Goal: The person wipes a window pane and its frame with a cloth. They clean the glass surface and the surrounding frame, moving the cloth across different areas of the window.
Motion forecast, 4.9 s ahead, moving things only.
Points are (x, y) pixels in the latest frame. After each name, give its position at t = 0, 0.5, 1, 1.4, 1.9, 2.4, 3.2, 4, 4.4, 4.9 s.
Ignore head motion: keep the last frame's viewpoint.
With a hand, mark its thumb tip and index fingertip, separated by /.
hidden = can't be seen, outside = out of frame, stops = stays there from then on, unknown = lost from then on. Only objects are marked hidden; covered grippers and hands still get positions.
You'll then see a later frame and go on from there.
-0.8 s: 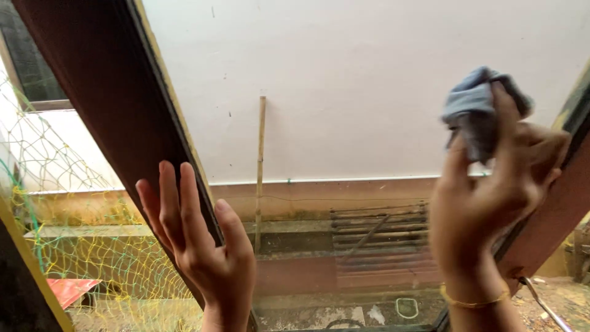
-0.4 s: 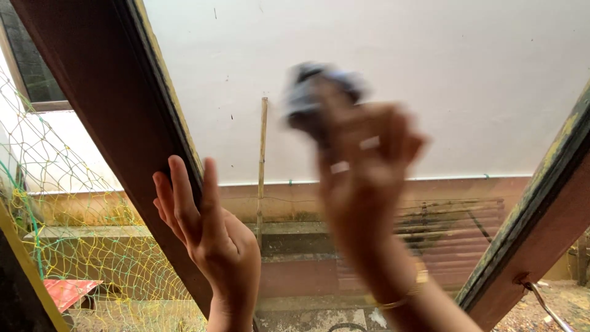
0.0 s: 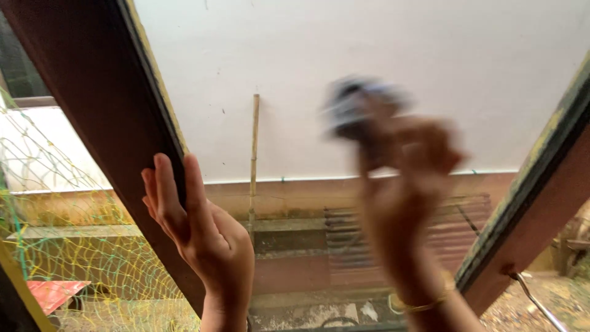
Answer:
blue-grey cloth: (361, 113) (519, 146) (445, 194) (388, 175) (287, 185) (344, 172) (440, 198) (237, 207) (322, 215) (406, 229)
left hand: (199, 202)/(190, 161) (295, 219)/(287, 184) (299, 227)/(287, 191) (295, 226)/(273, 193) (239, 228)/(215, 193) (240, 231)/(218, 195) (251, 234)/(240, 203) (225, 259)/(216, 212) (247, 249)/(240, 210) (310, 235)/(294, 210)
right hand: (343, 127)/(366, 109) (512, 151)/(519, 136) (450, 191)/(461, 189) (383, 173)/(397, 161) (278, 189)/(294, 173) (359, 176)/(343, 159) (432, 194)/(445, 192) (234, 220)/(226, 204) (315, 215)/(327, 203) (412, 217)/(419, 215)

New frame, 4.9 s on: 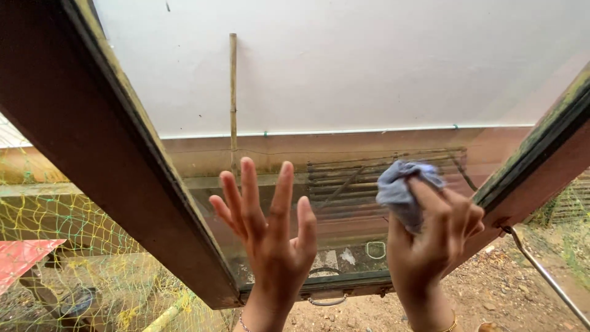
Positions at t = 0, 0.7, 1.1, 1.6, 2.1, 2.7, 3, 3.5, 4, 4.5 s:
blue-grey cloth: (406, 190) (467, 183) (437, 188) (353, 202) (323, 220) (301, 190) (260, 214) (338, 191) (453, 192) (443, 209)
left hand: (299, 196)/(282, 167) (300, 196)/(288, 168) (303, 194)/(289, 168) (258, 221)/(241, 198) (255, 223)/(241, 201) (232, 231)/(238, 200) (240, 226)/(234, 200) (230, 232)/(230, 201) (237, 233)/(239, 208) (246, 230)/(242, 205)
right hand: (413, 178)/(422, 175) (463, 173)/(480, 172) (436, 180)/(455, 176) (347, 196)/(365, 189) (315, 217)/(328, 208) (285, 191)/(304, 182) (253, 214)/(258, 203) (326, 193)/(342, 183) (441, 189)/(455, 188) (441, 203)/(463, 197)

